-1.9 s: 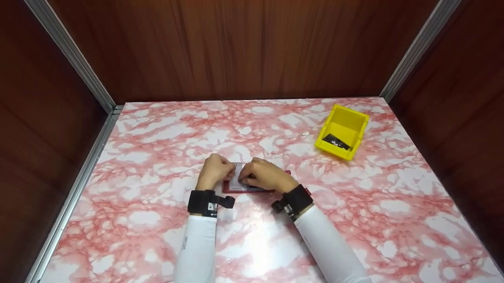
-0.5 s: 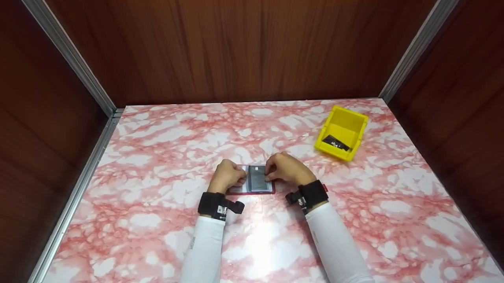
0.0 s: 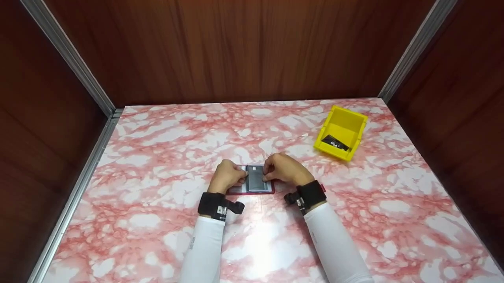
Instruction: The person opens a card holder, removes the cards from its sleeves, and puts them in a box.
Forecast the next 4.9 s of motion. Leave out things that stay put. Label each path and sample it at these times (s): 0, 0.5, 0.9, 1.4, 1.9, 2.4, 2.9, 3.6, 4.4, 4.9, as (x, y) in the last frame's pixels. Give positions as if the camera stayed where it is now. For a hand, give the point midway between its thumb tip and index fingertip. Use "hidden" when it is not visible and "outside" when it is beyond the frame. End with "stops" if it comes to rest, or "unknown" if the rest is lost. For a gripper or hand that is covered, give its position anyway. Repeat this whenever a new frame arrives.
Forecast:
black chip card: (255, 178) (254, 178) (253, 178) (249, 177) (251, 178) (249, 177) (248, 177) stops
right hand: (268, 175) (267, 175) (267, 175) (267, 175) (264, 177) (262, 177) stops

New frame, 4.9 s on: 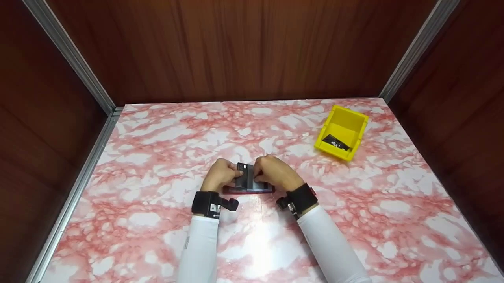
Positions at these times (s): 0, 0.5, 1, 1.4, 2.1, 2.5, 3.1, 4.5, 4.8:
black chip card: (244, 176) (239, 174) (242, 166) (248, 158) (252, 153) (269, 144) (340, 132) (333, 141) (333, 140)
left hand: (244, 171) (240, 169) (242, 161) (249, 155) (252, 151) (252, 157) (251, 164) stops
right hand: (258, 177) (259, 177) (259, 167) (259, 158) (262, 150) (280, 140) (350, 126) (341, 136) (341, 137)

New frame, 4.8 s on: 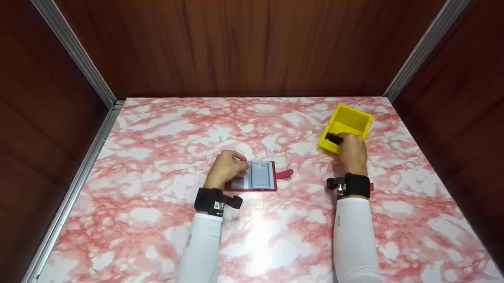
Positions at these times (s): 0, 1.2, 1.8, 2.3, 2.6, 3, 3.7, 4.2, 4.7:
left hand: (253, 161) (253, 161) (252, 163) (246, 168) (246, 168) (246, 169) (248, 165) (242, 160) (233, 160)
right hand: (345, 136) (324, 125) (279, 159) (270, 171) (267, 171) (262, 172) (266, 166) (255, 169) (247, 181)

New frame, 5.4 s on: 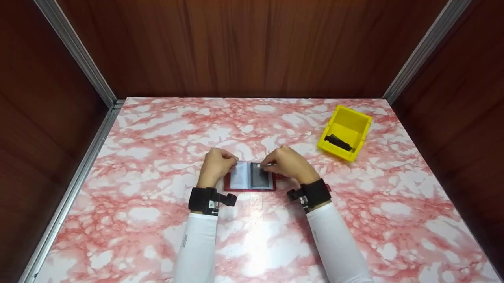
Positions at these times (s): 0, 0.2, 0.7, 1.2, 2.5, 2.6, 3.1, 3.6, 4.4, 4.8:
black chip card: (260, 175) (260, 175) (260, 175) (259, 175) (256, 175) (256, 175) (253, 175) stops
left hand: (239, 159) (247, 161) (252, 169) stops

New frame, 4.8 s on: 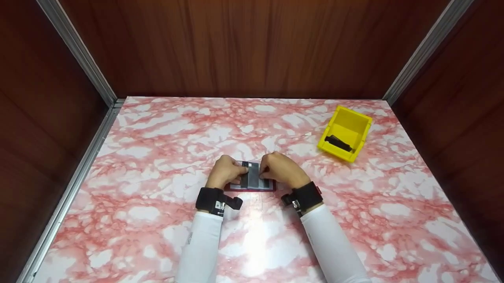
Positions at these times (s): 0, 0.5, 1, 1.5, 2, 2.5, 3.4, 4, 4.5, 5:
black chip card: (250, 175) (250, 174) (252, 175) (251, 174) (249, 174) (248, 173) (245, 172) (242, 170) (243, 169) (244, 165)

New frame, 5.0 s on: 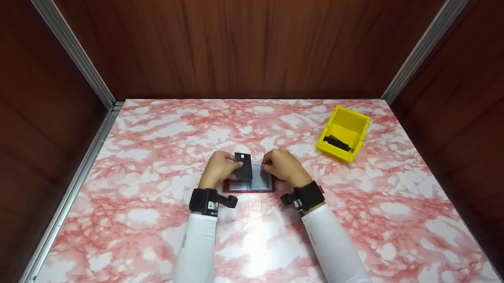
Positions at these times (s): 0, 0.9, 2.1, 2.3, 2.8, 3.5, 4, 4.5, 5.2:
black chip card: (243, 166) (251, 153) (256, 148) (263, 145) (301, 132) (345, 133) (336, 142) stops
left hand: (244, 161) (252, 149) (255, 149) (253, 150) (253, 156) stops
right hand: (265, 165) (263, 154) (266, 146) (272, 143) (310, 130) (354, 131) (346, 138) (342, 141) (342, 141)

